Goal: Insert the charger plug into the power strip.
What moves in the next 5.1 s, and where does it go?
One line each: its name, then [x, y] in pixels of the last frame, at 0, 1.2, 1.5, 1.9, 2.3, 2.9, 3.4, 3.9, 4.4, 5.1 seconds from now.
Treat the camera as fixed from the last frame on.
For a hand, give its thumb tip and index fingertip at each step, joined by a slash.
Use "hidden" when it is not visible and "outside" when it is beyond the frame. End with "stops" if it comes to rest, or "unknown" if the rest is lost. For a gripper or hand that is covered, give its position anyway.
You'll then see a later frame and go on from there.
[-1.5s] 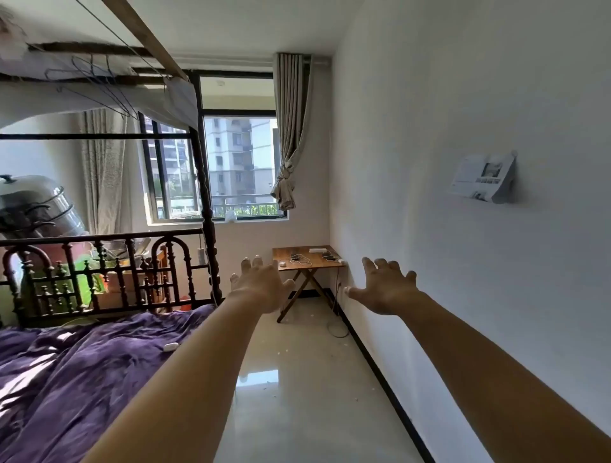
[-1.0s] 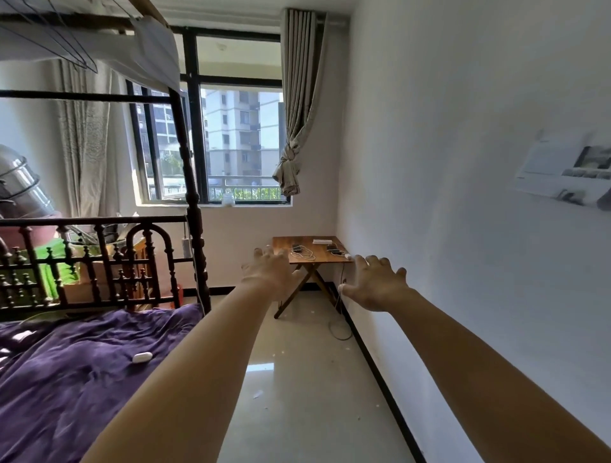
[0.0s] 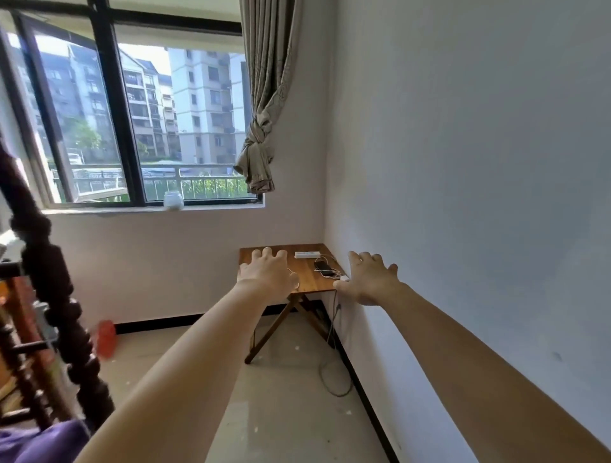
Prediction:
small white charger plug: [344, 279] [344, 279] [344, 279] [344, 279] [340, 272] [336, 263] [314, 241] [318, 243] [313, 248] [311, 247]
white charging cable: hidden [333, 275] [333, 275] [333, 275] [333, 275] [330, 270] [329, 258] stops
left hand: [295, 275]/[284, 253] [305, 216]/[301, 211] [309, 224]/[307, 220] [312, 248]/[311, 247] [307, 274]/[307, 269] [303, 276]/[307, 271] [316, 257]/[317, 258] [307, 246]/[307, 248] [308, 254]/[306, 252] [307, 253]/[306, 251]
right hand: [336, 280]/[349, 249] [320, 221]/[325, 213] [321, 228]/[327, 223] [326, 250]/[331, 249] [336, 273]/[342, 271] [330, 263]/[335, 260] [311, 240]/[313, 240] [317, 242]/[319, 242] [313, 246]/[317, 248] [308, 247]/[313, 247]

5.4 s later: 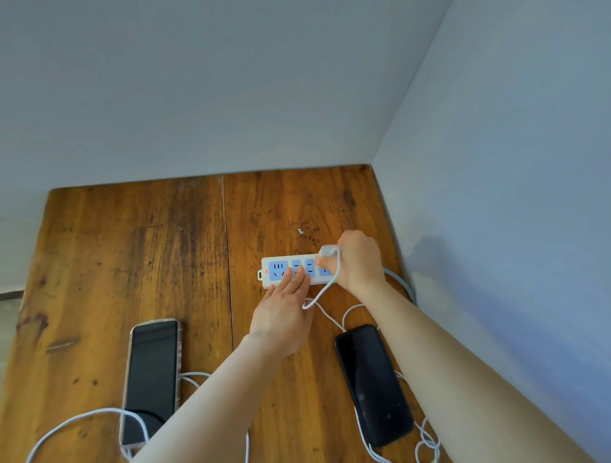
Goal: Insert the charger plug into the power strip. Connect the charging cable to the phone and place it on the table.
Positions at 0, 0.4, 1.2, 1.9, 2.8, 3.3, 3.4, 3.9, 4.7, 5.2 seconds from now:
white charging cable: [427, 439] [427, 439] [427, 439] outside hidden hidden hidden hidden hidden hidden
black phone: [373, 385] [373, 385] [373, 385] [376, 381] outside outside outside outside outside outside
left hand: [311, 297]/[308, 265] [310, 299]/[307, 266] [328, 429]/[323, 383] [389, 399]/[335, 383] outside outside outside outside outside outside
right hand: [315, 256]/[336, 251] [314, 255]/[333, 249] [451, 459]/[449, 455] outside outside outside outside outside outside outside

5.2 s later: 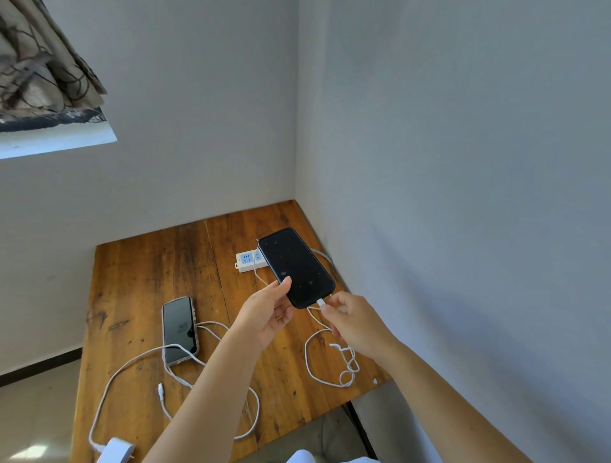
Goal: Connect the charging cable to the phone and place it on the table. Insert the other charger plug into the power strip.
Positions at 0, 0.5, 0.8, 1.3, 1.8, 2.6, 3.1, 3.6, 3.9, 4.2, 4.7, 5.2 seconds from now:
black phone: [296, 267] [295, 268] [296, 268] [295, 271] [296, 272] [300, 291] [313, 324] stops
large white charger plug: [116, 452] [116, 452] [116, 452] [116, 452] [116, 452] [116, 452] [116, 452] [116, 452] [116, 452] [116, 452] [116, 455] [152, 364]
long white charging cable: [188, 374] [188, 374] [188, 374] [188, 374] [188, 374] [188, 374] [188, 374] [188, 374] [188, 374] [188, 374] [188, 374] [200, 395]
left hand: [293, 281]/[290, 278] [289, 280]/[289, 280] [288, 280]/[288, 280] [288, 283]/[287, 282] [289, 283]/[288, 283] [300, 302]/[297, 303] [310, 334]/[307, 336] [282, 344]/[281, 341] [186, 412]/[188, 392] outside outside outside/[112, 447]
right hand: [320, 301]/[317, 304] [320, 305]/[315, 304] [319, 307]/[314, 305] [320, 309]/[314, 308] [321, 310]/[315, 310] [350, 321]/[348, 325] [361, 332]/[357, 332] [320, 344]/[316, 334] [247, 379]/[243, 378] [159, 435]/[159, 432] outside/[125, 442] [142, 368]/[155, 361]

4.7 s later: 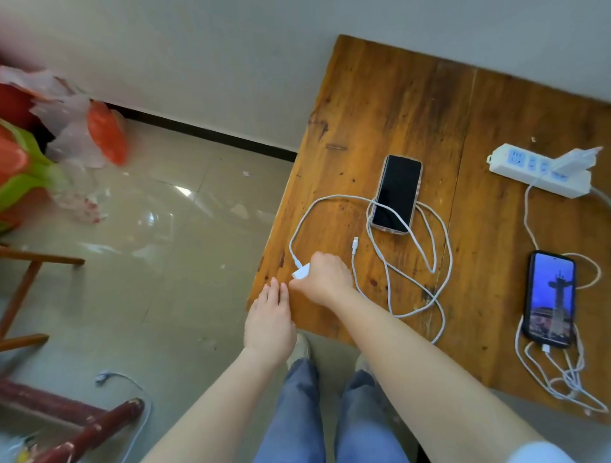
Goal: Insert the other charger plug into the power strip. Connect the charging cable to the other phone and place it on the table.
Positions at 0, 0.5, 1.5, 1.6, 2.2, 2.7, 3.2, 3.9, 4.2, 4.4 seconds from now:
large white charger plug: [303, 273] [404, 229] [539, 140] [534, 142] [530, 145] [528, 144] [523, 145] [528, 149] stops
long white charging cable: [406, 270] [408, 286] [459, 244] [456, 246] [367, 299] stops
left hand: [286, 313]/[279, 277] [325, 301]/[298, 262] [491, 143]/[497, 118] [496, 149]/[520, 115] [506, 156]/[502, 147] [500, 157]/[492, 153] [499, 156]/[490, 154] [438, 188]/[431, 178] [352, 224]/[352, 207] [324, 247]/[323, 225]
right hand: [289, 277]/[311, 267] [398, 227]/[404, 226] [539, 128]/[543, 133] [537, 129]/[540, 134] [524, 133]/[542, 133] [526, 133]/[538, 133] [519, 136]/[533, 131] [502, 161]/[499, 147] [434, 235]/[430, 226] [404, 261]/[401, 254]

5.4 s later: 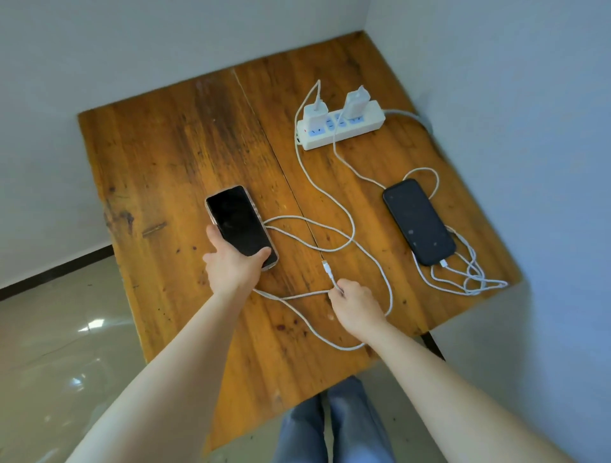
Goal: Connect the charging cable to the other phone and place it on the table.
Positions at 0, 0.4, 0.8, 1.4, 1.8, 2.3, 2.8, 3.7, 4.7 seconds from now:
long white charging cable: [329, 286] [324, 280] [314, 269] [312, 247] [312, 247] [314, 246] [317, 248] stops
phone in clear case: [241, 226] [250, 223] [238, 218] [267, 151] [264, 153] [277, 173] [284, 162] [285, 170] [289, 172]
left hand: [268, 245]/[211, 226] [254, 233]/[252, 241] [239, 237]/[240, 241] [276, 180]/[268, 182] [284, 179]/[276, 185] [298, 203]/[282, 203] [297, 196]/[292, 204] [283, 211]/[283, 208] [288, 212]/[291, 210]
right hand: [334, 286]/[340, 304] [356, 266]/[354, 287] [394, 223]/[375, 245] [381, 197]/[365, 204] [368, 193]/[375, 220] [359, 207]/[362, 233] [358, 225]/[361, 259] [352, 242]/[348, 265] [357, 245]/[354, 270]

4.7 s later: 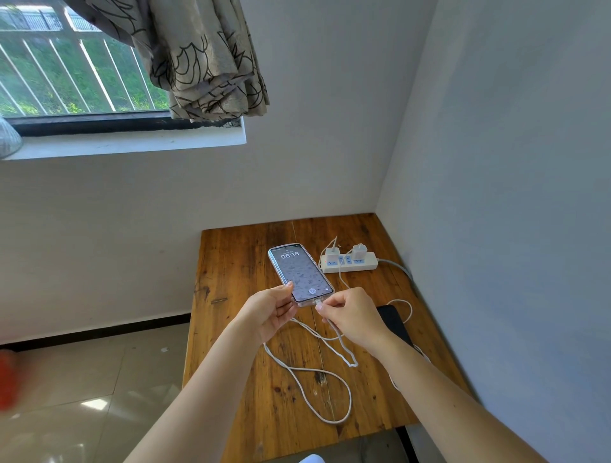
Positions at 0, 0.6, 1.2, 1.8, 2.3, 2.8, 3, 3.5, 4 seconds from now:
long white charging cable: [323, 355] [323, 355] [324, 355] [325, 356] [326, 356] [325, 356] [325, 357] [323, 381] [326, 385]
phone in clear case: [301, 273] [301, 272] [301, 273] [301, 275] [303, 274] [301, 276] [300, 282] [296, 326] [303, 332]
left hand: [295, 286]/[298, 288] [296, 286]/[298, 288] [296, 287]/[298, 288] [296, 288]/[298, 289] [297, 289]/[299, 290] [296, 290]/[299, 291] [294, 296]/[297, 297] [293, 341]/[297, 342] [298, 350]/[299, 349]
right hand: [317, 302]/[315, 314] [318, 302]/[317, 315] [316, 303]/[317, 317] [317, 305]/[316, 319] [318, 306]/[318, 317] [319, 307]/[318, 319] [317, 313]/[316, 326] [310, 358]/[312, 371] [315, 367]/[317, 375]

